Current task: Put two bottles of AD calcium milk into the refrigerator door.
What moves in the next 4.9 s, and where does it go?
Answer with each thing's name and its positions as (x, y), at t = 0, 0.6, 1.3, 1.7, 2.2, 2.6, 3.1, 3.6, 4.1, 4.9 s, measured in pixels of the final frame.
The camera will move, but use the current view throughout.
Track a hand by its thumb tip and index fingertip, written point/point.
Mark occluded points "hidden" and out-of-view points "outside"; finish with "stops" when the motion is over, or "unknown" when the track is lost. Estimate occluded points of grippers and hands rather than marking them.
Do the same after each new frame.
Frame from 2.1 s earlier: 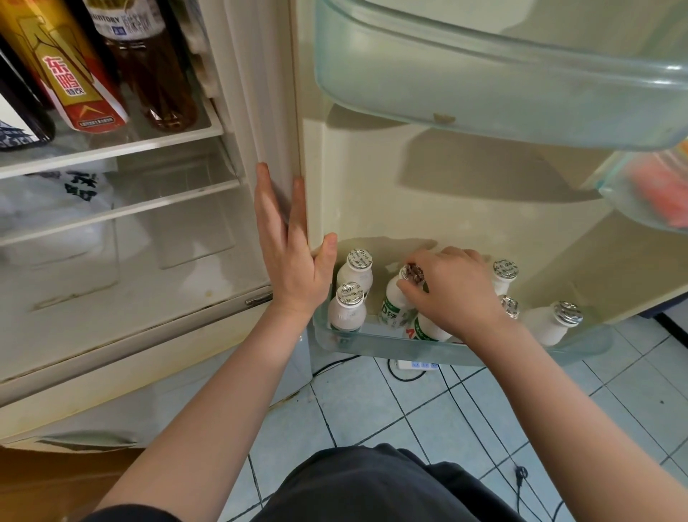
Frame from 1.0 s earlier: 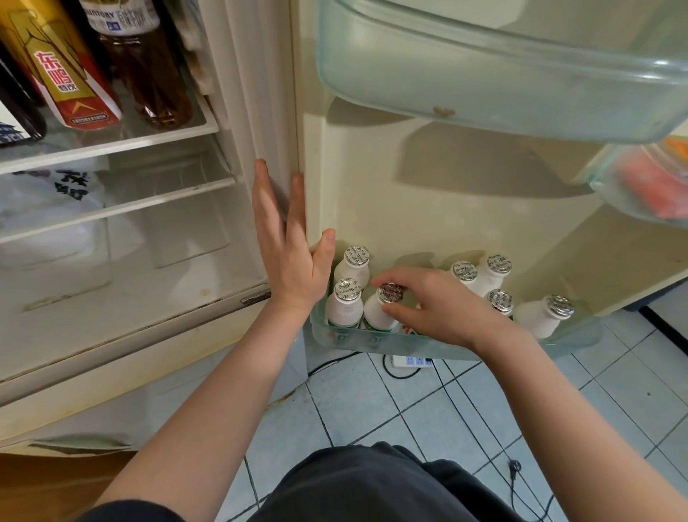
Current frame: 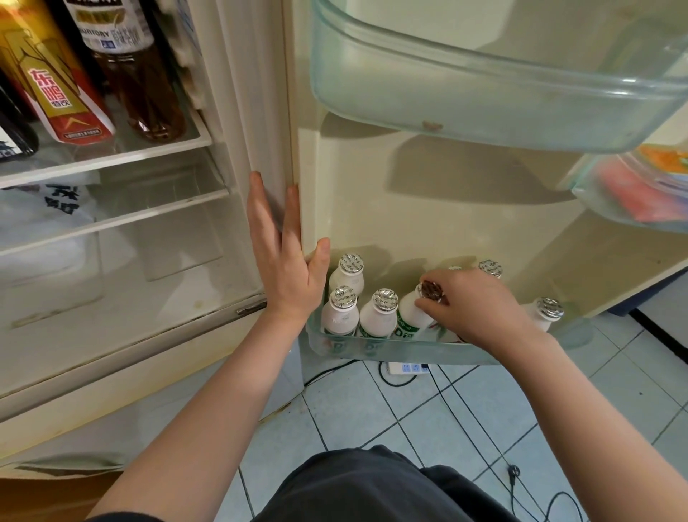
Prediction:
small white AD calcium milk bottle: (416, 310) (383, 278) stops
small white AD calcium milk bottle: (447, 285) (447, 285) (447, 285) (446, 297) (428, 304) (416, 311) (417, 321) stops
small white AD calcium milk bottle: (487, 271) (487, 271) (487, 271) (487, 271) (487, 271) (487, 271) (487, 271) (479, 281) (473, 288) (422, 281)
right hand: (415, 291)/(418, 278) (381, 267)/(373, 246) (416, 246)/(410, 244) (451, 278)/(445, 251) (422, 283)/(423, 263) (407, 291)/(416, 278) (407, 304)/(427, 298) (431, 279)/(438, 277) (476, 271)/(484, 254) (420, 280)/(411, 260)

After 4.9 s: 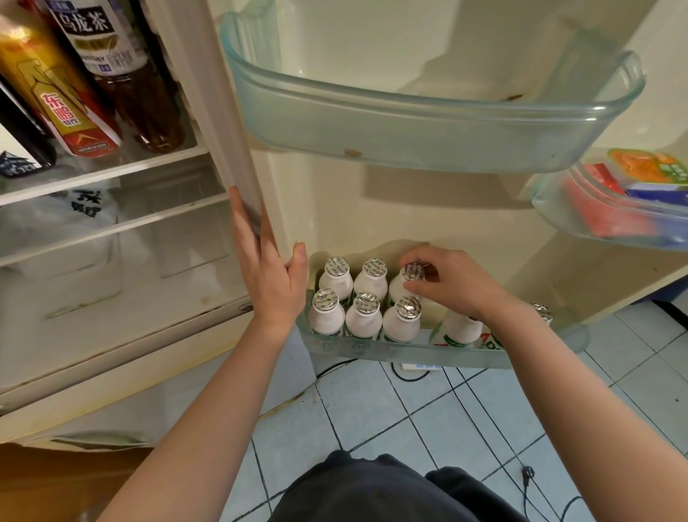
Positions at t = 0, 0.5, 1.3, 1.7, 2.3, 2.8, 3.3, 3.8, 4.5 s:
small white AD calcium milk bottle: (458, 329) (458, 329) (451, 319) (441, 325) stops
small white AD calcium milk bottle: (536, 317) (536, 317) (536, 317) (536, 317) (536, 317) (536, 317) (536, 317) (522, 330) (455, 287)
right hand: (404, 282)/(397, 262) (405, 281)/(399, 250) (445, 302)/(452, 279) (434, 313)/(431, 288) (416, 266)/(413, 269) (403, 267)/(407, 278) (416, 262)/(412, 270) (525, 309)/(539, 292) (448, 281)/(455, 258)

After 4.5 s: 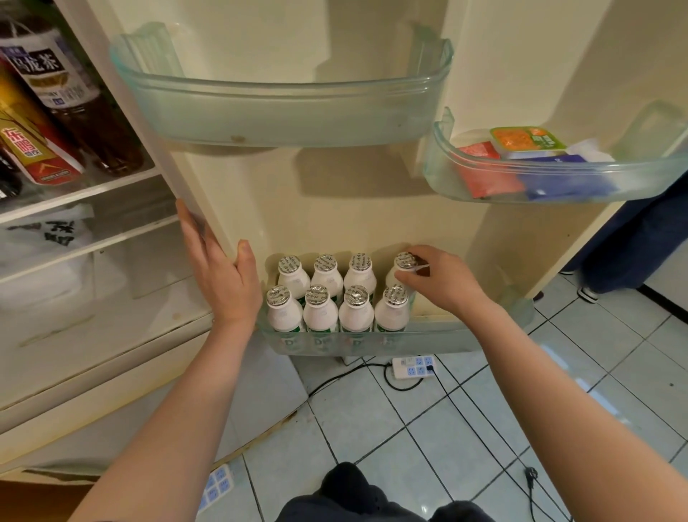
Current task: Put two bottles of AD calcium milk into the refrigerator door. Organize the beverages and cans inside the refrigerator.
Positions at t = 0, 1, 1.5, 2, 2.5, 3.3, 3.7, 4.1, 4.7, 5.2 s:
left hand: (239, 241)/(202, 204) (238, 241)/(199, 202) (224, 256)/(197, 221) (65, 329)/(79, 313) outside outside outside outside outside outside
right hand: (396, 270)/(403, 249) (388, 276)/(387, 256) (393, 237)/(373, 235) (161, 265)/(141, 272) outside outside outside outside outside outside

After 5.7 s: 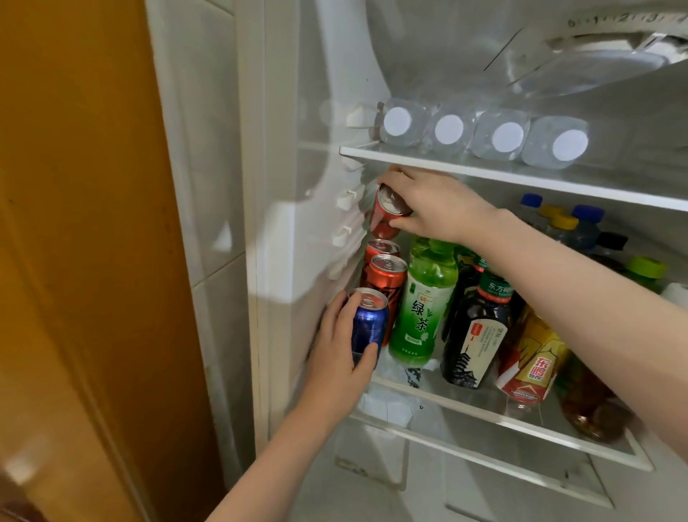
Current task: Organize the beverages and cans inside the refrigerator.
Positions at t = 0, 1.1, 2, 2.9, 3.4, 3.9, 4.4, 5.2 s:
red Coca-Cola can: (388, 212) (394, 227) (395, 237) hidden hidden hidden (396, 228) (392, 223)
red Coca-Cola can: (381, 251) (381, 251) (381, 251) (379, 250) (386, 244) (386, 242) stops
left hand: (372, 341)/(358, 287) (375, 329)/(361, 288) (377, 328)/(361, 288) stops
right hand: (391, 222)/(379, 177) (391, 231)/(383, 210) (389, 232)/(383, 214) (374, 244)/(381, 240) (387, 253)/(378, 239) (393, 248)/(373, 232) (387, 219)/(379, 217) (404, 235)/(381, 218)

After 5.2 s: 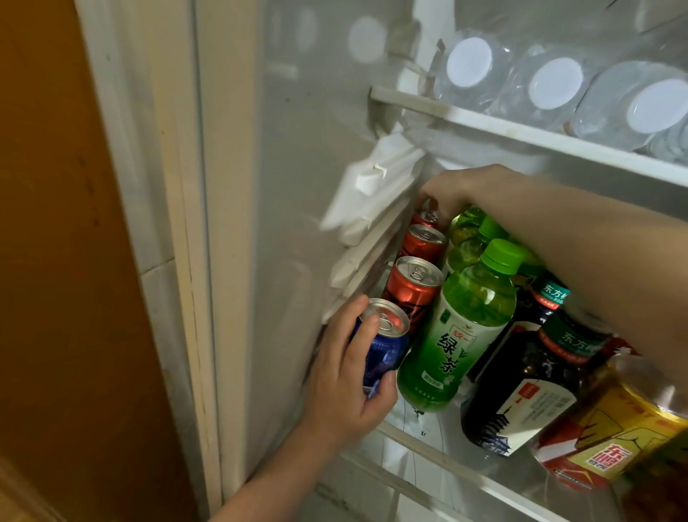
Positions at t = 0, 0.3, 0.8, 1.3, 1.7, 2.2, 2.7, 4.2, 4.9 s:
red Coca-Cola can: (423, 243) (423, 243) (423, 243) (423, 243) (423, 243) (423, 243) (423, 243) (421, 229) hidden
red Coca-Cola can: (411, 287) (411, 287) (407, 284) (406, 274) stops
left hand: (389, 356)/(371, 304) (386, 359)/(372, 304) (388, 361)/(374, 307) (389, 359)/(371, 305) (389, 359)/(367, 304) (376, 388)/(345, 328) (383, 379)/(351, 327) (386, 383)/(354, 320) (385, 384)/(353, 320)
right hand: (439, 234)/(413, 206) (434, 206)/(415, 192) (407, 287)/(398, 260) (407, 264)/(394, 249) (411, 270)/(391, 246) (451, 238)/(439, 214) (422, 246)/(413, 222) (419, 239)/(407, 225) (393, 265)/(398, 246)

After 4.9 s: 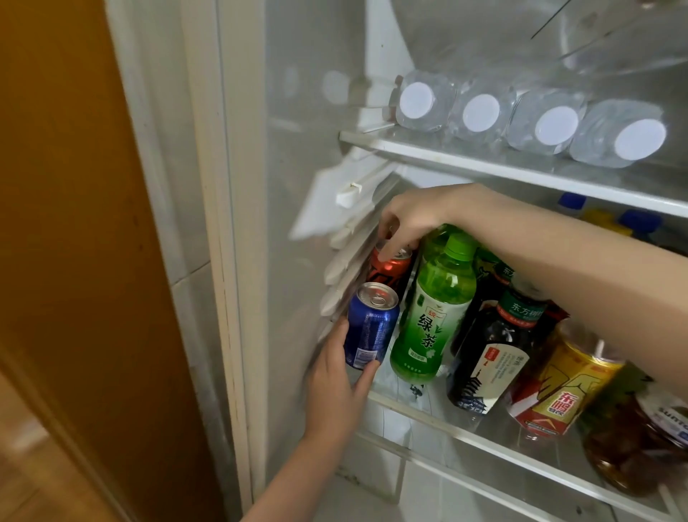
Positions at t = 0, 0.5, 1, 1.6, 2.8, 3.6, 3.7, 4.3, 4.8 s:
red Coca-Cola can: (388, 268) (395, 248) (381, 259) (387, 269) (394, 266) stops
left hand: (378, 363)/(347, 311) (376, 363)/(346, 312) (378, 362)/(348, 313) (378, 364)/(349, 313) (380, 364)/(341, 313) (383, 361)/(343, 313) (386, 359)/(345, 311) (381, 358)/(346, 318) (378, 360)/(347, 330)
right hand: (377, 262)/(381, 246) (396, 222)/(401, 211) (364, 236)/(394, 237) (386, 271)/(379, 247) (426, 240)/(416, 218) (455, 441)/(448, 421) (454, 445)/(447, 424) (452, 446)/(447, 423) (451, 452)/(446, 425)

